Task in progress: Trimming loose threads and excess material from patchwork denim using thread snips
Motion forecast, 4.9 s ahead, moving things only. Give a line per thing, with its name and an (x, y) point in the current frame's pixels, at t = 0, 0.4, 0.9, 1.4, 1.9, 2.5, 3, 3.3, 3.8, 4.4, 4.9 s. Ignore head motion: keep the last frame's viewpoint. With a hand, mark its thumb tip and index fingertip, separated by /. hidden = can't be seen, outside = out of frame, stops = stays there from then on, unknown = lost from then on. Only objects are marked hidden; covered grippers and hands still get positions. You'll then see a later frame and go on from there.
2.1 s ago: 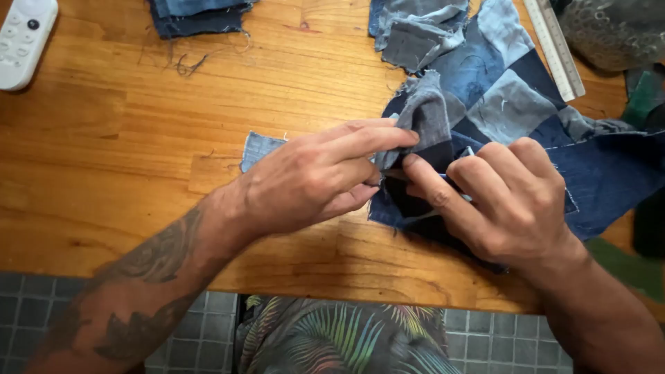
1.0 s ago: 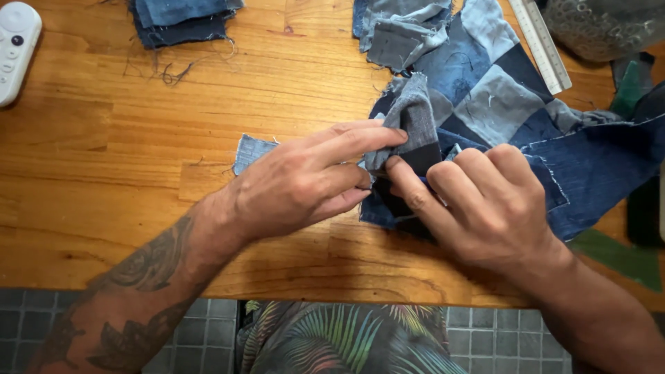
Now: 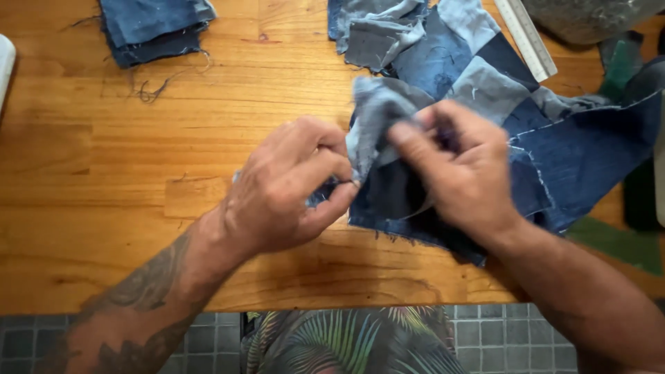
patchwork denim fabric: (488, 114) (461, 145) (459, 142) (463, 140) (463, 119) (449, 111) (454, 137) (452, 126) (472, 133) (463, 135) (472, 131)
blue-handled thread snips: (445, 135) (538, 104) (529, 116) (556, 117) (450, 222) (411, 197) (405, 195) (436, 156) (438, 160) (424, 231) (447, 172)
left hand: (353, 176)/(340, 176) (349, 164)/(332, 174) (352, 164)/(358, 132) (345, 157)/(344, 165) (352, 190)/(356, 161) (347, 213)/(345, 141) (321, 127)/(309, 108) (314, 117)/(327, 91) (358, 165)/(359, 160) (355, 158)/(341, 160) (351, 166)/(336, 191)
right hand: (394, 130)/(405, 144) (475, 92)/(485, 100) (481, 99)/(482, 120) (497, 93)/(505, 115) (390, 214)/(407, 160) (396, 153)/(418, 165) (363, 185)/(381, 198) (389, 162)/(390, 170) (388, 171)/(401, 178) (370, 212)/(377, 207) (398, 176)/(404, 187)

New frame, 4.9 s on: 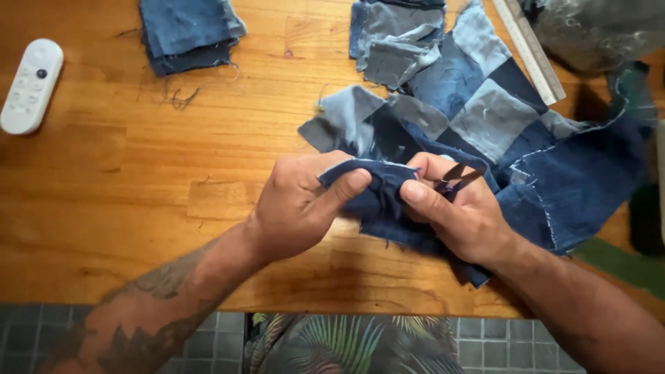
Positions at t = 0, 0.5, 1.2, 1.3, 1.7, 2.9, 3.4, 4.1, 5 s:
patchwork denim fabric: (478, 145) (476, 142) (481, 147) (487, 146) (471, 165) (477, 182) (468, 182) stops
blue-handled thread snips: (454, 183) (457, 176) (464, 196) (478, 272) (422, 313) hidden (411, 279) (442, 246) (433, 247)
left hand: (364, 175)/(348, 198) (352, 156)/(346, 181) (370, 197)/(354, 189) (382, 251)/(381, 246) (378, 297)/(391, 280) (385, 314)/(397, 290) (376, 309)/(338, 265) (385, 289)/(386, 260) (366, 252)/(379, 246)
right hand: (408, 186)/(412, 197) (411, 185)/(387, 171) (410, 198)/(404, 189) (420, 235)/(410, 222) (414, 306)/(397, 267) (432, 270)/(433, 308) (376, 279)/(382, 281) (422, 254)/(417, 261) (408, 250)/(410, 266)

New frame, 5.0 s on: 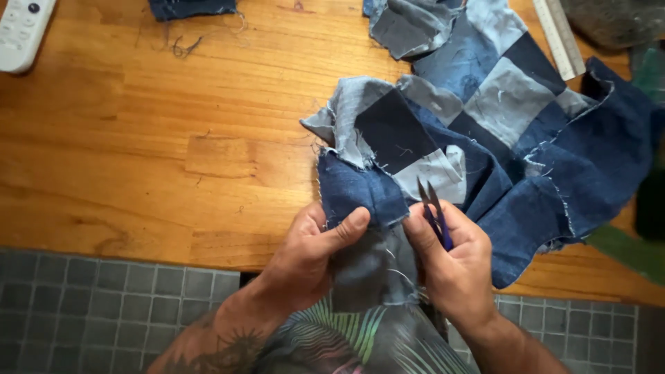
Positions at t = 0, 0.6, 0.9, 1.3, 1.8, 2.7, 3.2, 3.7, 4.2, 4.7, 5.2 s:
blue-handled thread snips: (436, 215) (418, 206) (423, 219) (464, 200) (441, 230) (456, 222) (460, 204) (427, 245) (411, 249) (405, 240) (400, 239)
left hand: (368, 214)/(381, 210) (378, 226)/(379, 207) (370, 230)/(392, 209) (369, 207)/(378, 166) (385, 231)/(379, 229) (380, 215)/(408, 209) (366, 211)/(397, 193) (353, 196)/(386, 183) (372, 200)/(368, 226) (375, 202)/(366, 226) (375, 205)/(364, 233)
right hand: (410, 216)/(411, 234) (400, 210)/(395, 225) (401, 223)/(397, 222) (442, 204)/(431, 215) (410, 230)/(428, 257) (427, 218)/(424, 237) (456, 212)/(435, 234) (436, 244)/(420, 271) (424, 248)/(421, 287) (419, 244)/(417, 279) (408, 239)/(421, 280)

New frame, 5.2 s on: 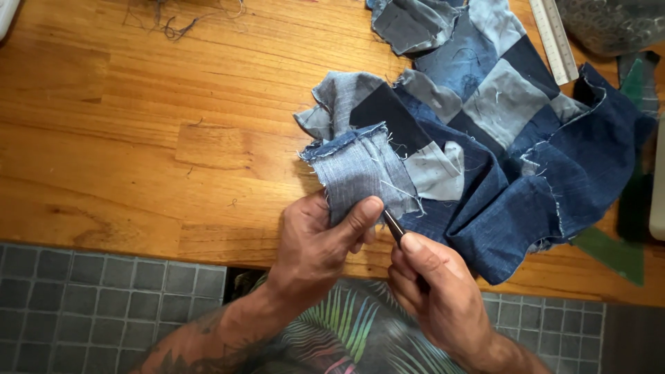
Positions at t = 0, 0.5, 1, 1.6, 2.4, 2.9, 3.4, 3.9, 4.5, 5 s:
patchwork denim fabric: (476, 145) (482, 140) (481, 142) (482, 139) (485, 137) (560, 122) (561, 108) (508, 99) (462, 108) (454, 100)
blue-handled thread snips: (400, 237) (462, 198) (501, 211) (507, 242) (529, 202) (522, 122) (531, 94) (471, 90) (414, 141) (407, 153)
left hand: (379, 203)/(366, 231) (391, 227)/(369, 250) (400, 219)/(406, 216) (389, 199)/(402, 194) (398, 232)/(406, 204) (422, 124)/(408, 121) (412, 121)/(410, 126) (375, 138)/(401, 125) (359, 160)/(390, 122) (362, 153)/(392, 106)
right hand: (408, 238)/(419, 278) (400, 215)/(444, 221) (434, 220)/(469, 229) (426, 209)/(485, 235) (450, 199)/(497, 211) (444, 158)/(506, 124) (460, 116)/(504, 116) (415, 121)/(455, 111) (408, 154)/(419, 116) (405, 168)/(418, 143)

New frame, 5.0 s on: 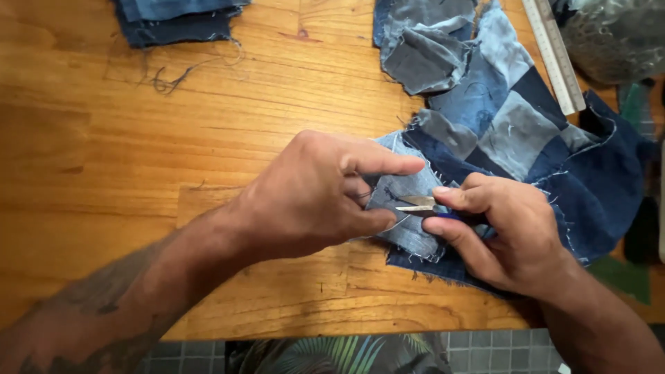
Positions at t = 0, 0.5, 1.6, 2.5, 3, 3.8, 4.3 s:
patchwork denim fabric: (494, 166) (488, 169) (498, 172) (502, 175) (502, 171) (551, 168) (527, 173)
blue-handled thread snips: (434, 209) (432, 206) (434, 214) (433, 225) (507, 229) (519, 167) (498, 185)
left hand: (391, 219)/(422, 168) (399, 219)/(431, 172) (397, 229)/(429, 172) (392, 236)/(433, 184) (393, 239)/(433, 181) (449, 203)/(421, 193) (440, 169)/(435, 165)
right hand: (432, 224)/(447, 199) (433, 217)/(442, 199) (439, 219)/(451, 206) (442, 231)/(448, 216) (482, 229)/(513, 187) (479, 179)/(474, 195) (456, 210)/(437, 210)

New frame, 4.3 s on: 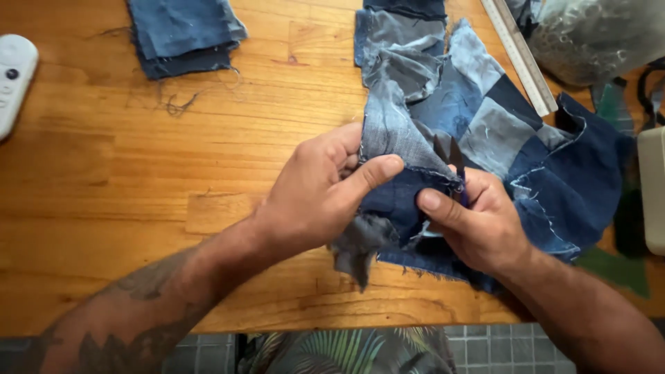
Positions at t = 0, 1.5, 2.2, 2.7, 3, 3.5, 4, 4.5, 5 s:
patchwork denim fabric: (478, 161) (504, 156) (505, 150) (475, 170) (467, 180) (468, 184) (472, 181) (524, 154) (520, 144)
blue-handled thread snips: (458, 175) (470, 170) (481, 172) (484, 229) (401, 241) (407, 228) (419, 230) (492, 201) (490, 185)
left hand: (400, 161)/(400, 159) (414, 217)/(388, 113) (383, 159)/(388, 154) (367, 240)/(364, 258) (355, 253)/(346, 264) (360, 257)/(375, 219) (353, 248)/(370, 220) (432, 201)/(402, 215) (415, 184)/(395, 202)
right hand: (423, 198)/(409, 202) (434, 184)/(443, 195) (448, 174)/(464, 193) (448, 231)/(461, 198) (393, 242)/(381, 218) (380, 234)/(384, 232) (388, 233)/(390, 227) (458, 186)/(456, 184) (445, 169)/(452, 166)

